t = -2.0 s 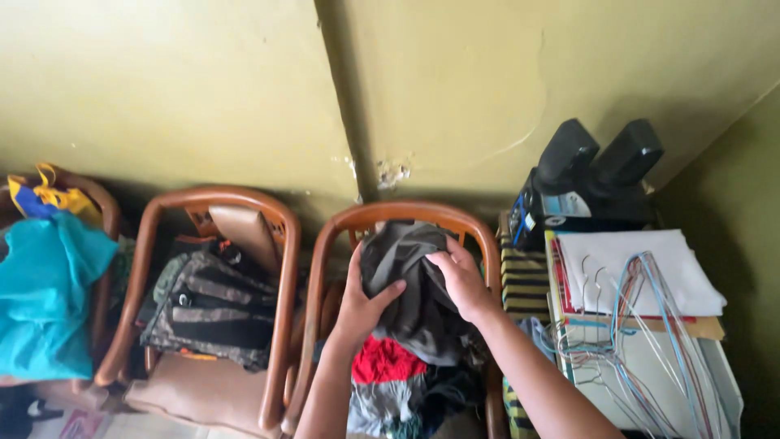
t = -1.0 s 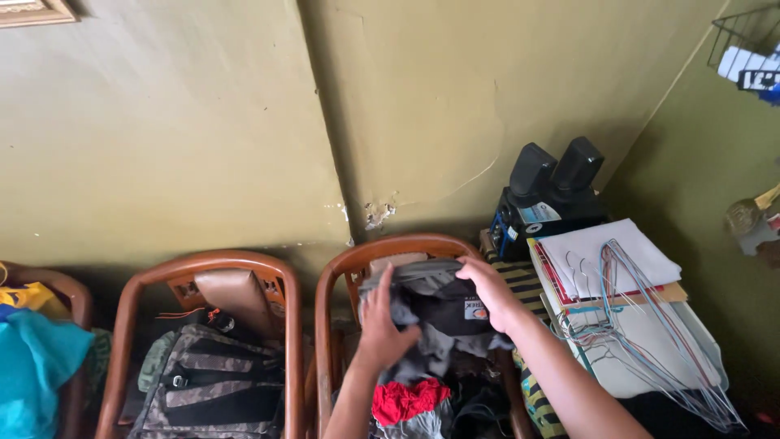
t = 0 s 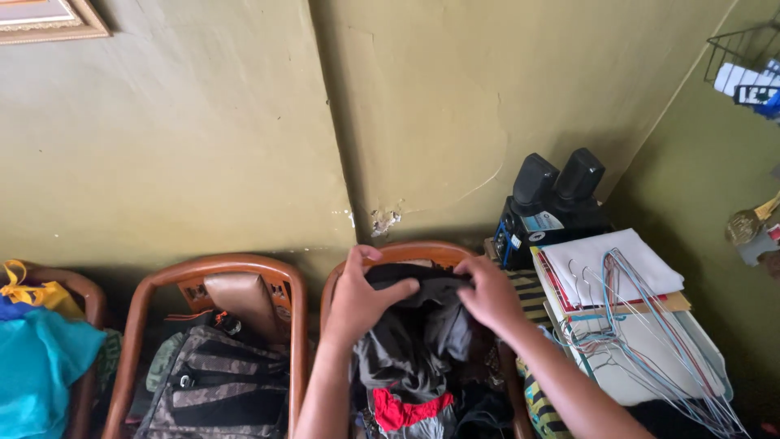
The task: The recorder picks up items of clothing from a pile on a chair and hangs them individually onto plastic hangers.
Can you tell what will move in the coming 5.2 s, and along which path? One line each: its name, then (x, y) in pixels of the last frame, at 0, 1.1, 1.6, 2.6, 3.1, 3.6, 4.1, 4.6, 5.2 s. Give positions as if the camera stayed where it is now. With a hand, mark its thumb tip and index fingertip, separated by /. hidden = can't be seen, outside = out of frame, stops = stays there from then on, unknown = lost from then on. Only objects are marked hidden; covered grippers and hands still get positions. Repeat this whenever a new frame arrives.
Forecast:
grey button-up shirt: (417, 332) (414, 342) (403, 323) (397, 303) (425, 330) (400, 381) (406, 381) (412, 338) (406, 344)
left hand: (401, 287)/(376, 257) (352, 315)/(345, 291) (317, 295)/(330, 302) (282, 296)/(290, 292) (347, 361)/(345, 361) (288, 347)/(266, 348) (298, 370)/(296, 361) (408, 346)/(388, 314) (394, 275)/(393, 284)
right hand: (460, 294)/(457, 274) (493, 271)/(490, 258) (474, 265)/(454, 279) (506, 248)/(503, 242) (487, 277)/(483, 273) (484, 329)/(480, 329) (462, 356)/(466, 354) (444, 301)/(445, 292) (429, 341)/(442, 330)

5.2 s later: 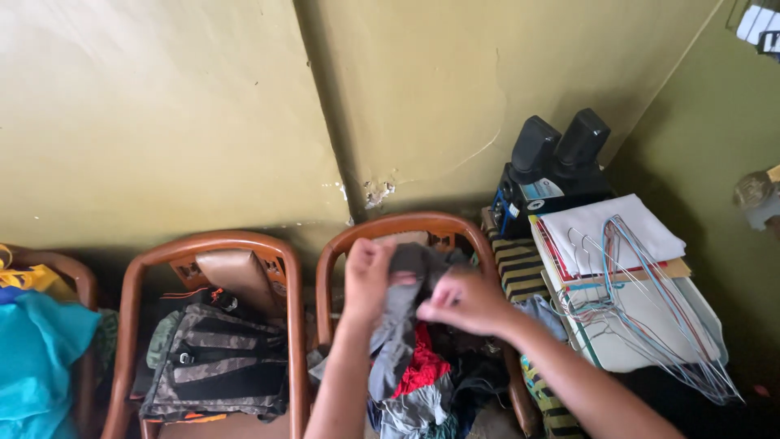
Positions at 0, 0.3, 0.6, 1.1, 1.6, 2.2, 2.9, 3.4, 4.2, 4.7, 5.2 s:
grey button-up shirt: (400, 311) (441, 278) (407, 272) (371, 253) (390, 320) (392, 355) (409, 424) outside (412, 363) (414, 340) (412, 337)
left hand: (386, 241)/(385, 251) (418, 223)/(420, 197) (383, 213)/(396, 168) (199, 176)/(196, 171) (244, 281)/(244, 261) (325, 323)/(314, 303) (269, 374)/(259, 396) outside (403, 317)/(393, 291) (402, 346)/(394, 343) (406, 343)/(400, 346)
right hand: (424, 307)/(438, 297) (404, 288)/(423, 260) (414, 266)/(431, 231) (492, 158)/(489, 156) (546, 241)/(540, 243) (456, 293)/(473, 289) (540, 363)/(526, 331) outside (426, 293)/(429, 279) (408, 348)/(418, 344) (414, 341)/(416, 345)

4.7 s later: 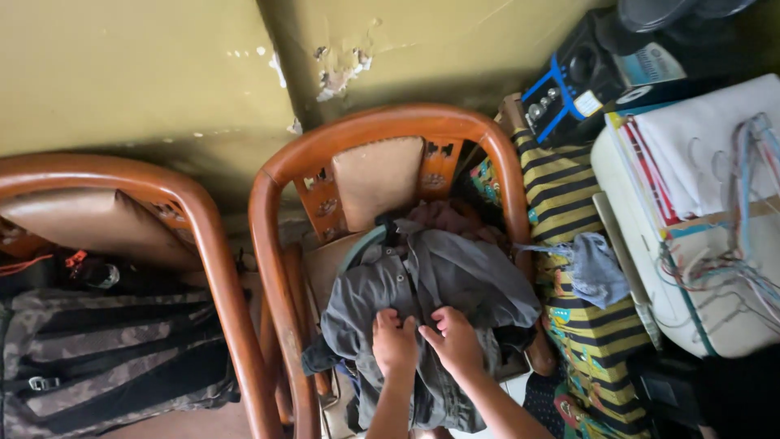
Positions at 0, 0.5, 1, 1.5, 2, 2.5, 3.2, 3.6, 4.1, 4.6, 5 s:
left hand: (410, 319)/(396, 315) (416, 317)/(408, 322) (410, 322)/(413, 320) (412, 318)/(415, 317) (419, 318)/(418, 319) (416, 321)/(420, 318) (425, 318)/(423, 319) (421, 319)/(426, 317) (422, 317)/(420, 311) (423, 364)/(412, 351) (421, 395)/(399, 392)
right hand: (422, 327)/(434, 317) (427, 315)/(430, 317) (423, 321)/(427, 319) (425, 322)/(427, 320) (428, 324)/(431, 320) (426, 327)/(428, 318) (431, 329)/(435, 312) (435, 321)/(436, 313) (434, 319)/(435, 318) (435, 351)/(449, 355) (456, 396)/(470, 390)

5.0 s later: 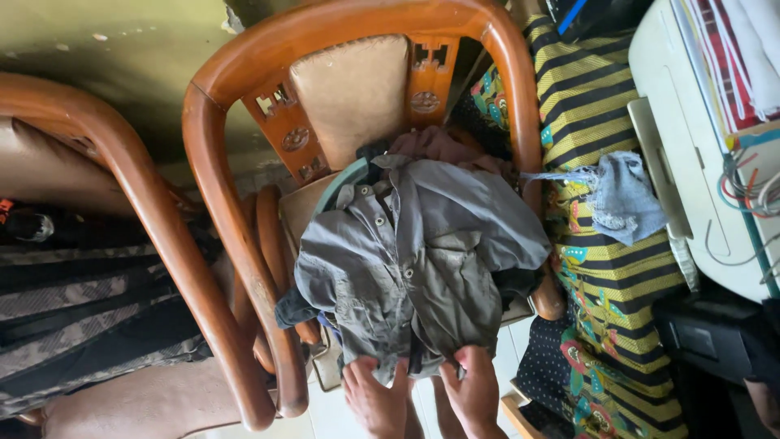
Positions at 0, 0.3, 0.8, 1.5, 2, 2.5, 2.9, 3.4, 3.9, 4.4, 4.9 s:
grey button-up shirt: (414, 262) (412, 270) (410, 280) (427, 288) (425, 297) (426, 302) (426, 298) (426, 297) (423, 277) (424, 278) (422, 271)
left hand: (404, 364)/(378, 361) (406, 373)/(394, 370) (431, 395)/(426, 390) (450, 403)/(445, 396) (449, 410)/(444, 404) (444, 409)/(446, 399) (444, 402)/(439, 391) (431, 402)/(427, 388) (419, 415)/(412, 408) (393, 416)/(385, 409) (404, 416)/(399, 408)
right hand: (443, 363)/(459, 357) (447, 373)/(454, 369) (447, 402)/(444, 395) (462, 407)/(459, 394) (464, 411)/(457, 398) (454, 420)/(456, 403) (457, 410)/(456, 402) (467, 384)/(466, 377) (464, 393)/(462, 383) (436, 401)/(448, 381) (437, 397)/(439, 386)

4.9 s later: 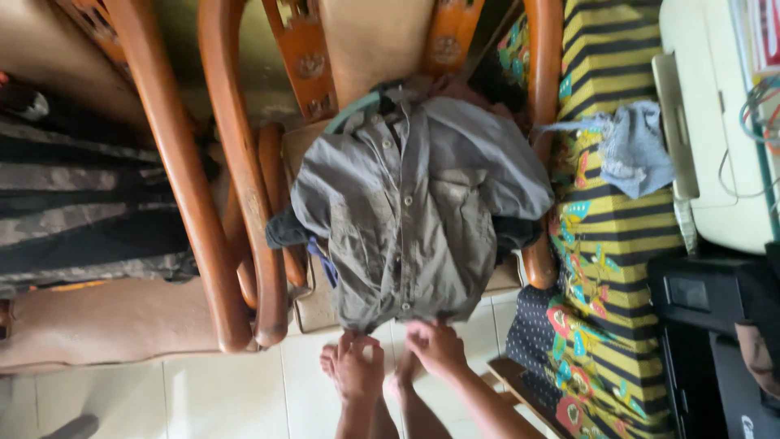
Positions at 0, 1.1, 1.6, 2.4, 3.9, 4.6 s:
grey button-up shirt: (412, 210) (393, 196) (382, 164) (387, 181) (387, 192) (387, 189)
left hand: (374, 347)/(369, 338) (362, 132)/(345, 131) (332, 95)/(323, 97) (358, 143)/(350, 151) (367, 150)/(372, 156) (365, 142)/(367, 150)
right hand: (409, 335)/(413, 327) (384, 123)/(405, 110) (387, 107)/(388, 101) (365, 141)/(377, 145) (377, 153)/(380, 147) (373, 155)/(378, 153)

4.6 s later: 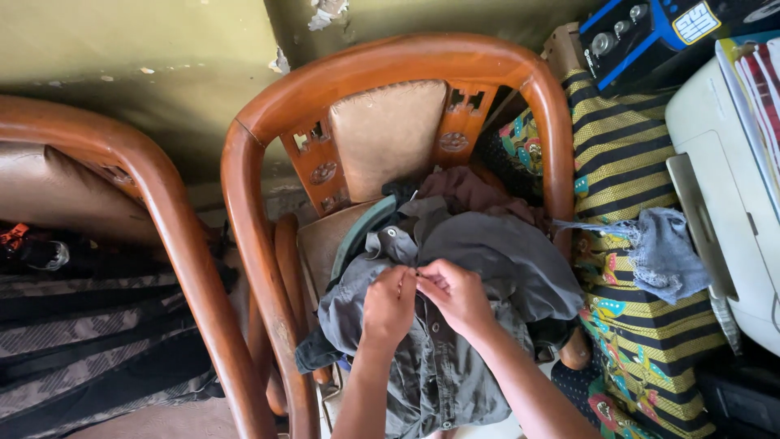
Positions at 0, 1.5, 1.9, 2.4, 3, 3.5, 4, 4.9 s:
grey button-up shirt: (439, 320) (452, 277) (447, 268) (456, 283) (449, 294) (441, 301) (463, 349) hidden
white wire hanger: hidden outside outside outside outside (518, 306) (532, 346) hidden
left hand: (411, 272)/(411, 275) (411, 250)/(388, 231) (401, 236)/(381, 227) (407, 254)/(383, 254) (379, 246)/(350, 245) (371, 243)/(357, 248) (416, 267)/(405, 256) unknown
right hand: (418, 281)/(421, 275) outside outside outside outside (566, 291)/(544, 303) (570, 352)/(567, 370) unknown

